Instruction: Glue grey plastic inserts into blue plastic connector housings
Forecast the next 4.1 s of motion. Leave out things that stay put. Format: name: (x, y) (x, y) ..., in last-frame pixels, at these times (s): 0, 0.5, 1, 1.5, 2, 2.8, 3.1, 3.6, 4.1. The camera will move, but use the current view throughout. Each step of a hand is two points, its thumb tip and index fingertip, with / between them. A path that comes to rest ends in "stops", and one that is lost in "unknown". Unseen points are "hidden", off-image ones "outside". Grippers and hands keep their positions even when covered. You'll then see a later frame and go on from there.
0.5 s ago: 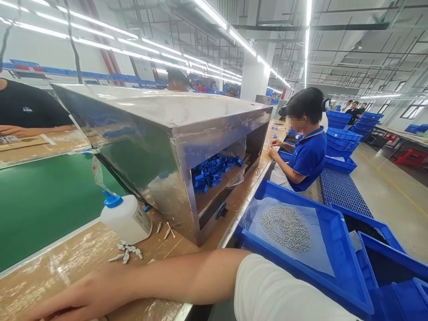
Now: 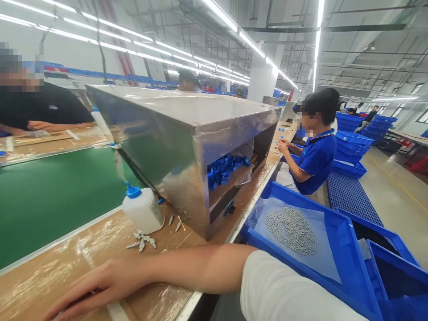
grey plastic insert: hidden (57, 317) outside outside (45, 319) outside (64, 317) outside outside
right hand: outside outside outside outside outside/(46, 319) outside outside/(97, 311) outside outside

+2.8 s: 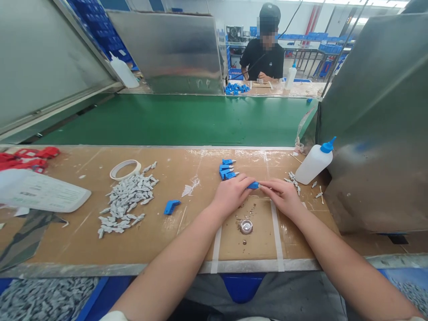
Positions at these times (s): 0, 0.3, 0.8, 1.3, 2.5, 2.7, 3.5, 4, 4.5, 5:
bunch of blue connector housings: (243, 185) (241, 185) (231, 182) (225, 177) (230, 180) (236, 181) (240, 185) (239, 181) (243, 179) (243, 179)
blue connector housing: (253, 185) (254, 184) (240, 202) (237, 199) hidden hidden hidden hidden hidden hidden
grey plastic insert: (261, 185) (263, 186) (248, 201) (247, 199) hidden hidden hidden hidden hidden hidden
grey plastic insert: hidden hidden hidden hidden (261, 213) (260, 219) (259, 207) (258, 175) (256, 178) (255, 181)
left hand: (252, 188)/(256, 185) (252, 186)/(252, 171) (228, 169)/(233, 170) (224, 165)/(222, 165) (233, 164)/(239, 168) (242, 173)/(248, 166) (250, 176)/(247, 178) (245, 171)/(248, 174) (250, 173)/(250, 177) (248, 174)/(248, 180)
right hand: (263, 189)/(258, 187) (263, 188)/(270, 197) (249, 202)/(256, 209) (250, 197)/(256, 205) (262, 218)/(263, 217) (263, 222)/(262, 221) (261, 210)/(261, 208) (261, 180)/(258, 175) (260, 178)/(257, 180) (256, 181)/(256, 186)

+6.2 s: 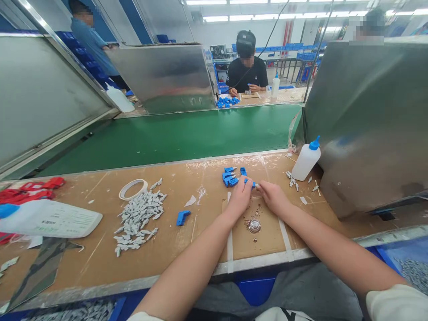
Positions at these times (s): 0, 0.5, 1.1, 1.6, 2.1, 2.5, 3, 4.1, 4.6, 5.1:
bunch of blue connector housings: hidden (239, 179) (237, 187) (239, 190) (238, 192) (240, 192) (244, 194) hidden hidden hidden
blue connector housing: (252, 184) (242, 176) hidden hidden hidden hidden hidden hidden hidden hidden
blue connector housing: hidden hidden hidden hidden hidden (243, 183) (247, 186) (251, 185) stops
grey plastic insert: hidden hidden hidden (267, 201) (266, 215) (260, 222) (260, 217) (259, 185) stops
left hand: (251, 180)/(251, 184) (246, 180)/(243, 172) (236, 172)/(244, 176) (245, 177)/(244, 176) (242, 173)/(244, 174) (242, 174)/(246, 179) (248, 175)/(252, 181) (251, 176)/(248, 192) (248, 179)/(246, 194) (249, 178)/(246, 194)
right hand: (259, 188)/(260, 195) (275, 175)/(279, 177) (293, 179)/(291, 180) (267, 204)/(269, 201) (268, 214)/(267, 216) (260, 219)/(265, 223) (262, 213)/(266, 218) (263, 188)/(259, 188) (258, 190)/(261, 194) (260, 191)/(258, 195)

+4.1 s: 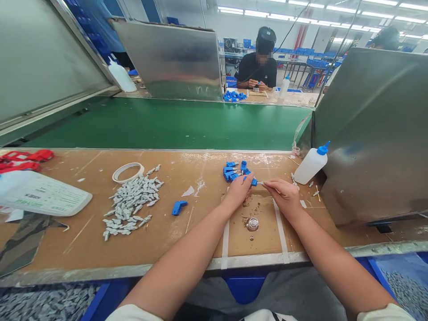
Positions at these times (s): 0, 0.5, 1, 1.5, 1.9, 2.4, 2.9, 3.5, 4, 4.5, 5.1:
blue connector housing: hidden hidden hidden (230, 171) (234, 178) (240, 179) (246, 180) (251, 186) (253, 188) (256, 190) hidden
grey plastic insert: hidden hidden hidden hidden hidden (260, 220) (260, 228) (261, 187) (259, 189) (260, 190) hidden
left hand: (255, 173)/(249, 189) (251, 177)/(246, 191) (251, 175)/(247, 191) (233, 172)/(220, 162) (234, 165)/(237, 167) (248, 172)/(248, 175) (250, 170)/(251, 178) (254, 175)/(252, 181) (253, 178)/(254, 181) (251, 183)/(257, 185) (244, 181)/(241, 171)
right hand: (266, 187)/(261, 187) (259, 188)/(261, 193) (260, 189)/(258, 194) (257, 179)/(265, 185) (291, 188)/(294, 190) (268, 224)/(265, 221) (270, 241)/(263, 244) (263, 188)/(264, 188) (260, 190)/(258, 192) (261, 192)/(261, 200) (297, 192)/(298, 193)

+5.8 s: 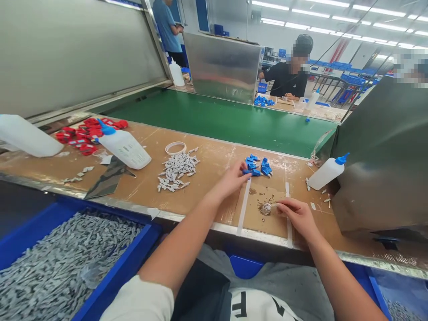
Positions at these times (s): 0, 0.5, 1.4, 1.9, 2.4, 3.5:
blue connector housing: (246, 172) (265, 171) (269, 180) (269, 182) (271, 183) hidden
grey plastic insert: (273, 205) (271, 207) (274, 183) (273, 185) hidden hidden
left hand: (252, 175)/(248, 171) (271, 171)/(267, 176) (269, 172)/(266, 180) stops
right hand: (279, 205)/(276, 205) (275, 208)/(272, 211) (277, 188)/(272, 186) (275, 186)/(276, 194) (273, 186)/(273, 194) unknown

